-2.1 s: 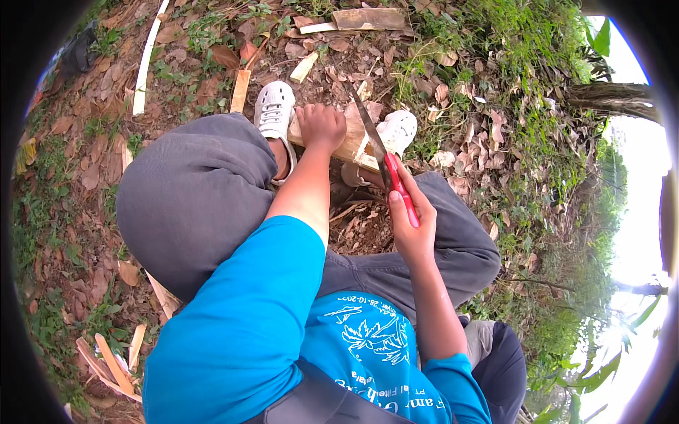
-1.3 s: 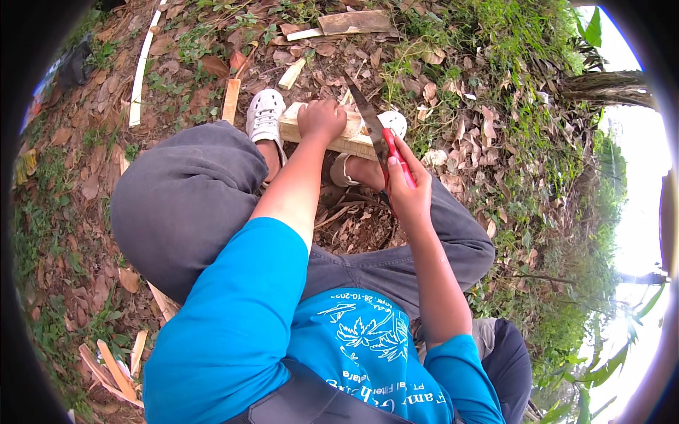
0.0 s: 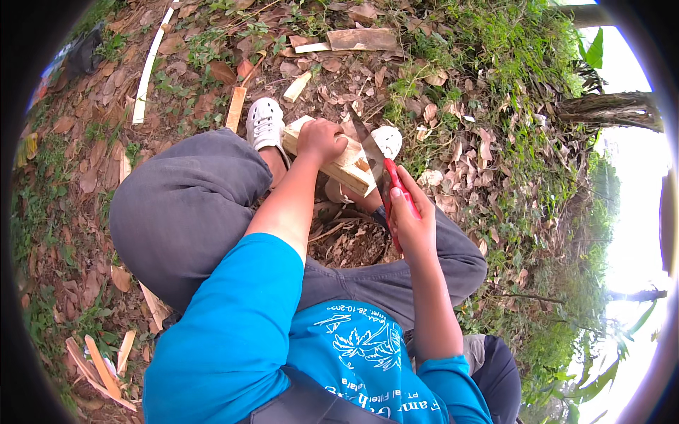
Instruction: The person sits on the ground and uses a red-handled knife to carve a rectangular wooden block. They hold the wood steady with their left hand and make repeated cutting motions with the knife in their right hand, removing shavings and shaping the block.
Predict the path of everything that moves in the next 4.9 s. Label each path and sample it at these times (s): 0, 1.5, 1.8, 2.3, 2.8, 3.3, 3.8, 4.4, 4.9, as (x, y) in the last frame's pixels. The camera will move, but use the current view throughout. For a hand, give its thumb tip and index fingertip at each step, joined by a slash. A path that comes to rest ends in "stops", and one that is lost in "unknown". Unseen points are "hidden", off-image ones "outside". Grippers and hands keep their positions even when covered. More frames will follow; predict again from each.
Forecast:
red-handled hand saw: (380, 170) (375, 167) (388, 216) (374, 180) (381, 193) (374, 173) (374, 184) (374, 197) (372, 193)
notched wooden block: (335, 159) (340, 163) (337, 163) (342, 163) (337, 161) (338, 158) (326, 141) stops
left hand: (342, 137)/(339, 133) (345, 127)/(341, 129) (343, 130)/(340, 132) (346, 131)/(344, 130) (346, 132)/(343, 133) (347, 127)/(344, 130) (544, 300)/(561, 304) (402, 240)/(414, 225) (305, 166)/(330, 119)
right hand: (393, 190)/(397, 171) (387, 194)/(395, 177) (415, 271)/(422, 246) (379, 223)/(390, 199) (396, 231)/(403, 212) (375, 207)/(386, 189) (387, 192)/(399, 174) (365, 218)/(378, 195) (364, 221)/(375, 199)

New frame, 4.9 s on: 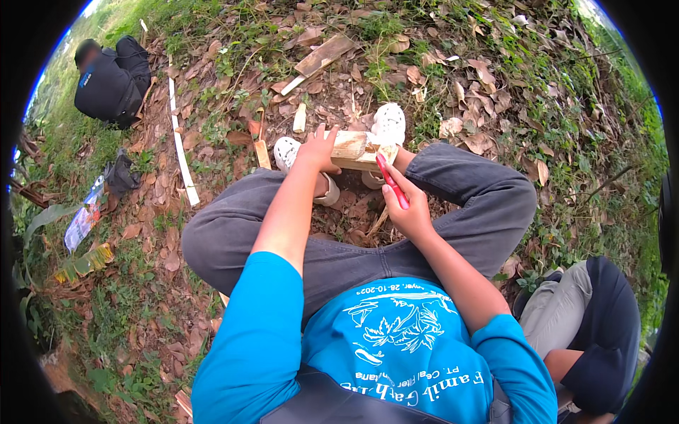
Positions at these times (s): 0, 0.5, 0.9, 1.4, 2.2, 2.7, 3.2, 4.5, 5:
red-handled hand saw: (381, 161) (376, 145) (375, 143) (467, 65) (501, 221) (496, 222) (511, 231) (379, 153) (379, 150)
notched wooden block: (350, 151) (357, 156) (357, 156) (367, 158) (335, 109) (318, 153) (343, 158) stops
left hand: (335, 174)/(334, 128) (354, 174)/(349, 127) (353, 172)/(350, 127) (359, 172)/(354, 131) (352, 137)/(319, 105) (348, 174)/(312, 162) (348, 174)/(332, 143) (335, 142)/(321, 138) (334, 139)/(320, 136)
right hand: (386, 187)/(387, 165) (385, 173)/(386, 151) (387, 175)/(389, 150) (514, 105)/(513, 76) (473, 247)/(479, 233) (465, 255)/(468, 244) (504, 263)/(508, 253) (421, 173)/(414, 171) (424, 171)/(416, 168)

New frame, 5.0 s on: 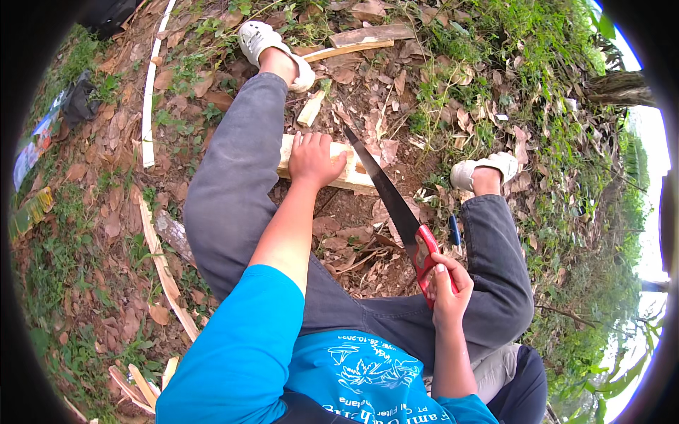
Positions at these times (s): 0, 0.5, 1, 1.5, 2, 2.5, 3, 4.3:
red-handled hand saw: (401, 214) (393, 211) (390, 226) (396, 219) (404, 224) (395, 218) (389, 219) (384, 221)
left hand: (343, 152)/(327, 140) (342, 150)/(328, 141) (333, 158)/(327, 144) (333, 145)/(329, 140) (328, 140)/(321, 140) (321, 154)/(320, 148) (324, 145)/(320, 144) (326, 143)/(321, 140)
right hand: (439, 266)/(432, 257) (423, 260)/(415, 250) (421, 271)/(414, 262) (415, 262)/(407, 254) (419, 263)/(411, 253) (414, 259)/(407, 251) (410, 262)/(403, 254) (399, 270)/(392, 262)

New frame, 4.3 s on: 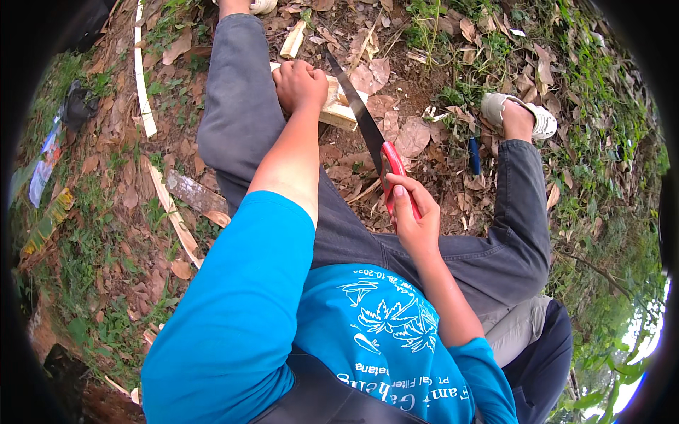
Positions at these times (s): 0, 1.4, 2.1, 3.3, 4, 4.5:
red-handled hand saw: (373, 138) (404, 168) (404, 175) (378, 130) (362, 149) (356, 165)
left hand: (313, 70)/(309, 69) (317, 69)/(314, 70) (314, 70)/(311, 70) (314, 68)/(312, 68) (311, 88)/(307, 77) (318, 88)/(313, 83)
right hand: (398, 194)/(390, 185) (447, 222)/(435, 213) (443, 240)/(432, 231) (408, 172)/(402, 157) (386, 212)/(377, 202) (378, 236)/(370, 223)

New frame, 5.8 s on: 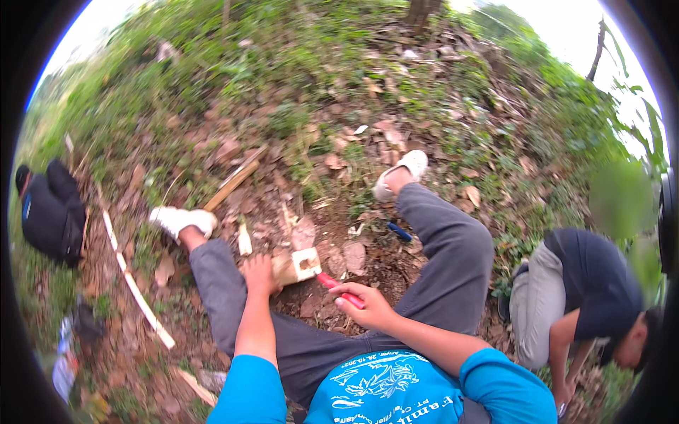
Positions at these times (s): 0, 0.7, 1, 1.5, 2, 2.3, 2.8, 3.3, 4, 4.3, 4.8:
red-handled hand saw: (323, 279) (319, 236) (335, 241) (343, 241) (330, 238) (336, 245) (336, 245) (361, 245) (355, 260) (331, 244) (330, 244)
notched wooden block: (289, 268) (281, 236) (291, 246) stops
left hand: (278, 288)/(267, 259) (287, 231)/(270, 228) (285, 234)/(276, 237) (282, 232)/(277, 236) (283, 232)/(280, 235) (284, 232)/(280, 235) (283, 229)/(280, 231) stops
right hand: (339, 302)/(332, 292) (352, 264)/(347, 264) (367, 262)/(361, 262) (381, 265)/(375, 264) (362, 260)/(356, 260) (368, 268)/(361, 266) (372, 269)/(365, 267) (403, 270)/(397, 268) (388, 288)/(383, 287) (367, 272)/(363, 271) (362, 272)/(359, 270)

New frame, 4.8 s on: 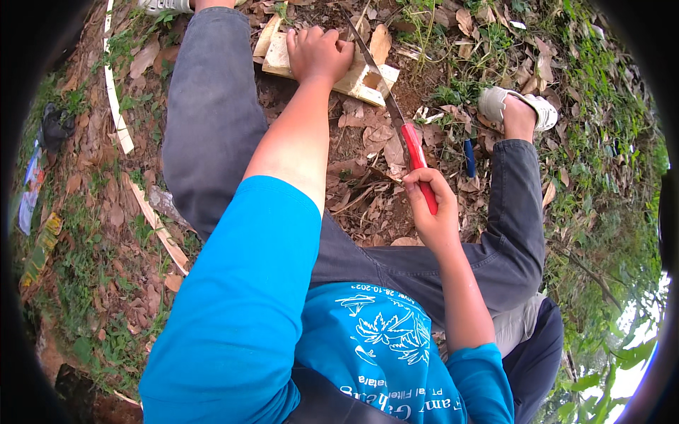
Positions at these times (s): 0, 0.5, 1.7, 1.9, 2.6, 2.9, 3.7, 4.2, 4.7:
red-handled hand saw: (397, 114) (404, 133) (424, 116) (424, 95) (448, 93) (450, 119) (478, 164) (476, 198) (460, 211)
left hand: (341, 40)/(334, 38) (344, 39)/(339, 38) (213, 272)/(224, 254) (223, 364)/(219, 344) outside outside (165, 131)/outside (336, 159)/(591, 36) (446, 359)/(588, 232)
right hand: (409, 184)/(407, 180) (413, 207)/(411, 202) (459, 94)/(428, 51) (469, 46)/(438, 23) (491, 55)/(459, 22) (495, 116)/(469, 75) (454, 219)/(453, 169) (475, 233)/(429, 182) (447, 248)/(439, 156)

